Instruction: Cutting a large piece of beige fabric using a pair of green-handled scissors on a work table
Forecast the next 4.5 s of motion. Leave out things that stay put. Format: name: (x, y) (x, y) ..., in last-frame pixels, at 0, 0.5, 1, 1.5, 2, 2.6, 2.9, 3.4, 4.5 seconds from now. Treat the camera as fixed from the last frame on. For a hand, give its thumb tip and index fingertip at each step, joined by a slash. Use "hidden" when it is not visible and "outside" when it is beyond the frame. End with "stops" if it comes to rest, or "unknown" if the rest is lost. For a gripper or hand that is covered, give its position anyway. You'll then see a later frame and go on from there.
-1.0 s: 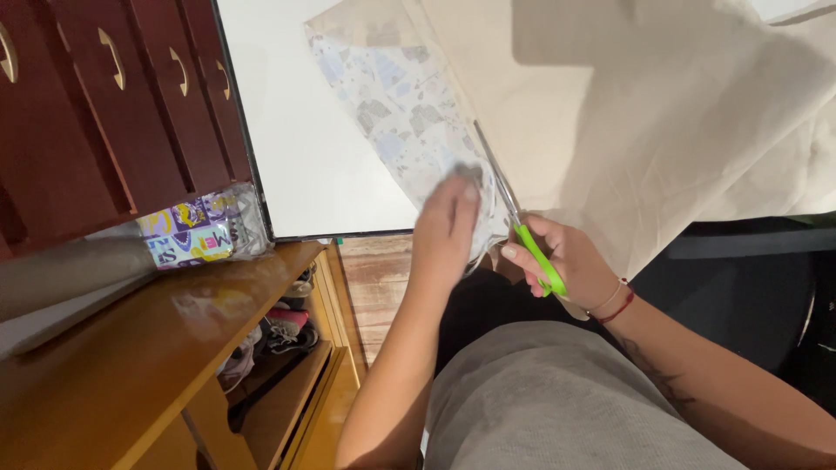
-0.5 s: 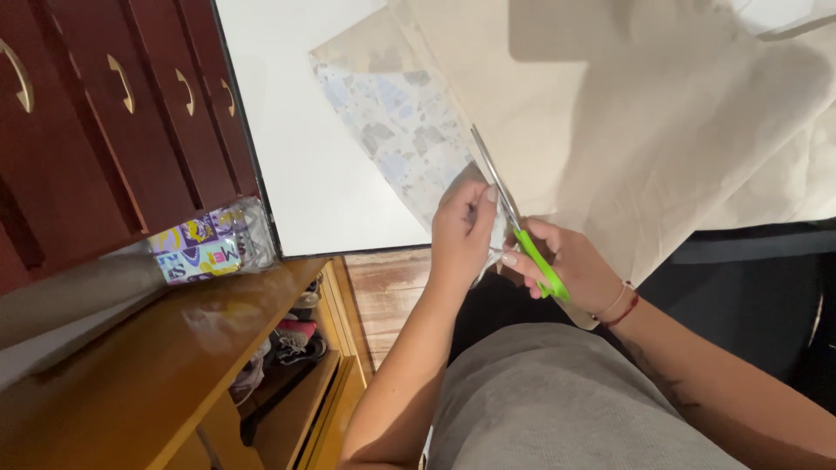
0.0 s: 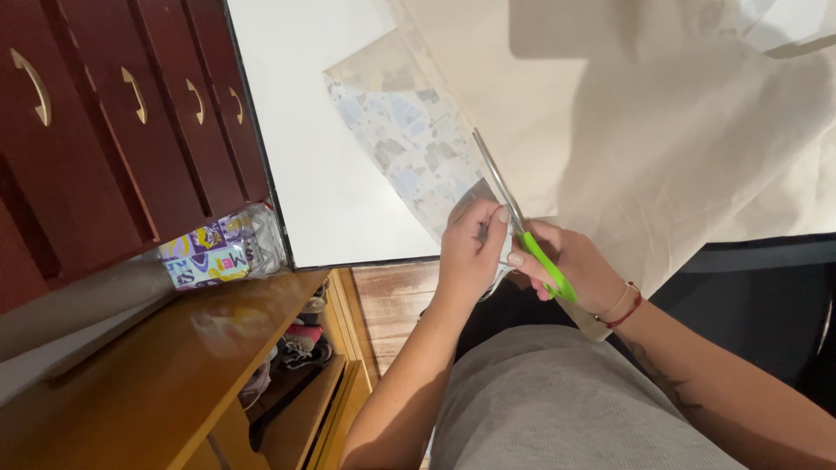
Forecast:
green-handled scissors: (520, 227) (511, 213) (507, 207) (495, 178) (495, 180) (496, 179) (500, 167) (483, 155) (463, 132)
large beige fabric: (630, 131) (630, 131) (630, 131) (630, 131) (630, 131) (622, 108) (637, 89) (588, 68) (588, 68)
thin fabric strip: (502, 265) (501, 262) (501, 256) (499, 250) (498, 249) (468, 155) (481, 154) (475, 167) (462, 171)
left hand: (505, 207)/(505, 226) (503, 214)/(503, 227) (501, 219)/(499, 233) (505, 219)/(501, 236) (500, 226)/(498, 242) (460, 124)/(467, 146) (473, 132)/(474, 155) (470, 140)/(471, 164) (462, 165)/(456, 188)
right hand: (504, 254)/(512, 258) (492, 243)/(498, 242) (490, 234)/(501, 240) (481, 210)/(488, 206) (482, 209)/(495, 219) (483, 209)/(491, 209) (487, 204)/(489, 202) (473, 186)/(480, 190) (451, 165)/(472, 187)

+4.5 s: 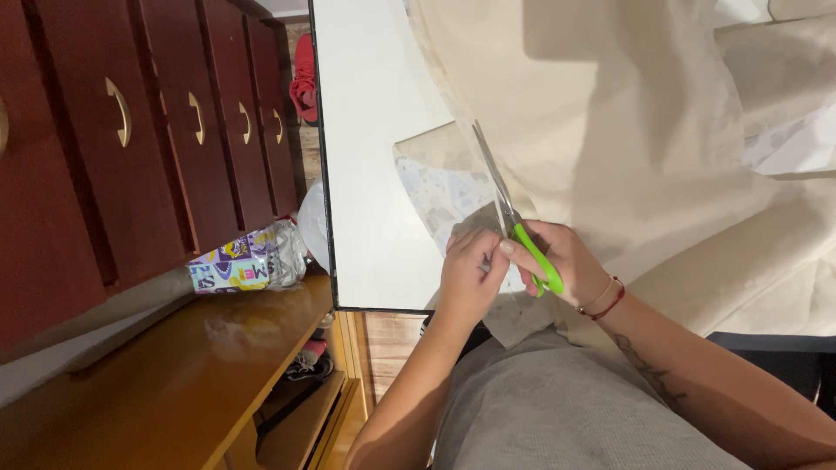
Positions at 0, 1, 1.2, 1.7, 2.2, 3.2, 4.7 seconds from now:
green-handled scissors: (512, 218) (498, 199) (495, 194) (481, 167) (477, 175) (600, 256) (729, 234)
large beige fabric: (624, 172) (624, 172) (624, 172) (624, 172) (624, 172) (616, 158) (610, 188)
thin fabric strip: (506, 248) (508, 258) (504, 257) (499, 260) (494, 259) (473, 146) (419, 282)
left hand: (506, 244)/(498, 261) (510, 257)/(503, 272) (508, 259)/(501, 274) (502, 265)/(495, 282) (491, 271)/(487, 279) (453, 98)/(435, 122) (375, 313)/(375, 280)
right hand: (499, 246)/(514, 265) (486, 226)/(500, 238) (480, 222)/(494, 233) (466, 195)/(484, 210) (467, 203)/(478, 208) (586, 259)/(607, 232) (676, 248)/(687, 191)

